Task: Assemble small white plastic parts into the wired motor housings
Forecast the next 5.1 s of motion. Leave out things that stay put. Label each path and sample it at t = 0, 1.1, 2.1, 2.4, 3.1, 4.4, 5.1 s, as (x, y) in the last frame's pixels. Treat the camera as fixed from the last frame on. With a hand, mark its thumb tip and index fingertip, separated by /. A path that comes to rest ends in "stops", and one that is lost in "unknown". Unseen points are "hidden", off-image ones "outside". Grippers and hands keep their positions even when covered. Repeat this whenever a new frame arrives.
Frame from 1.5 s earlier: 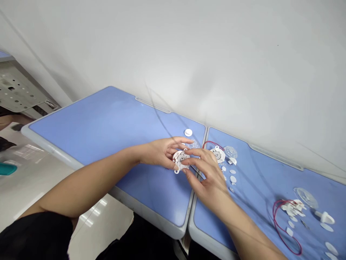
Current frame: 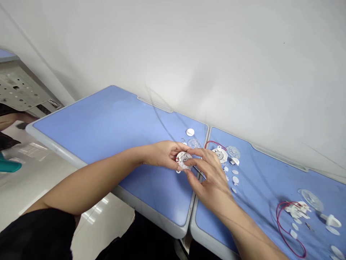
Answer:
white round motor housing with red wires: (183, 160) (182, 160) (182, 161) (182, 161) (182, 161) (182, 159) (180, 152)
small white plastic gear: (184, 166) (184, 166) (183, 166) (184, 166) (184, 166) (193, 164) (179, 174)
left hand: (187, 176)/(198, 159) (182, 174)/(197, 158) (183, 174)/(197, 158) (182, 174)/(198, 158) (183, 174)/(198, 158) (181, 170)/(194, 149) (177, 162)/(189, 143)
right hand: (188, 167)/(185, 166) (187, 167)/(185, 166) (187, 168)/(183, 165) (187, 168)/(184, 166) (186, 168)/(184, 165) (195, 166)/(195, 166) (185, 177)/(180, 176)

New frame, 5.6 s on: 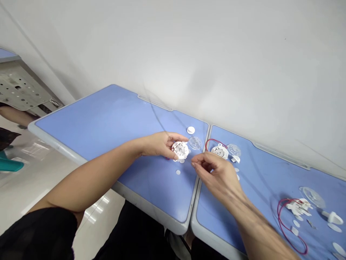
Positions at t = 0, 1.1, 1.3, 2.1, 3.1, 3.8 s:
white round motor housing with red wires: (180, 150) (182, 157) (182, 158) (180, 157) (178, 149) (178, 149)
small white plastic gear: hidden hidden hidden (193, 162) (183, 169) (183, 169)
left hand: (180, 161)/(190, 142) (181, 170)/(193, 152) (180, 170)/(192, 152) (178, 169)/(191, 150) (177, 159)/(187, 142) (176, 159)/(187, 142)
right hand: (195, 163)/(192, 166) (189, 165)/(185, 165) (188, 167)/(184, 165) (192, 164)/(191, 164) (187, 174)/(183, 171) (182, 174)/(177, 174)

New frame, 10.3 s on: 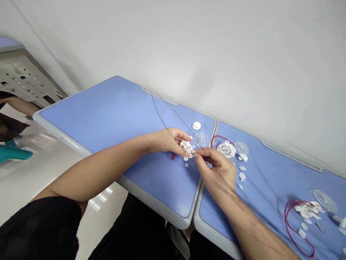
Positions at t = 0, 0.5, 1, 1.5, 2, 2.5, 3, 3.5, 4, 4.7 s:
right hand: (198, 155)/(194, 156) (197, 154)/(195, 157) (197, 154)/(195, 156) (198, 154)/(195, 157) (198, 154)/(195, 157) (201, 156)/(194, 155) (197, 157)/(192, 157) (195, 155)/(191, 152) (194, 158)/(192, 156) (191, 159)/(190, 155)

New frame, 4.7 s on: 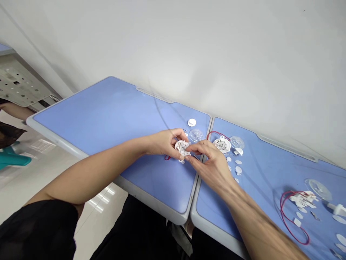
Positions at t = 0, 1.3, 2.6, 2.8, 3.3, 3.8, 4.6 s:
small white plastic gear: (183, 162) (182, 163) (190, 151) (190, 150) (189, 150) (194, 149) (198, 147)
left hand: (184, 160)/(187, 145) (181, 153)/(182, 137) (183, 155)/(184, 139) (182, 155)/(184, 140) (184, 158)/(186, 142) (186, 159)/(188, 144) (186, 157)/(191, 141)
right hand: (187, 155)/(185, 152) (187, 162)/(182, 165) (190, 153)/(190, 151) (191, 151)/(190, 150) (191, 150)/(189, 152) (194, 148)/(195, 149) (197, 150)/(196, 146)

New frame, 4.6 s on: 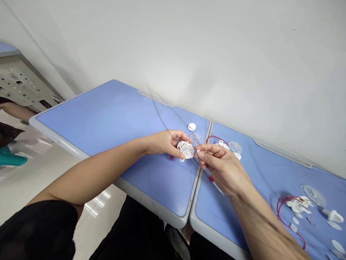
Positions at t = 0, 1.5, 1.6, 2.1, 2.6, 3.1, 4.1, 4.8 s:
small white plastic gear: (198, 151) (190, 152) (189, 152) (188, 153) (190, 154) stops
right hand: (197, 153)/(196, 150) (191, 153)/(189, 149) (190, 153)/(187, 150) (191, 155)/(188, 153) stops

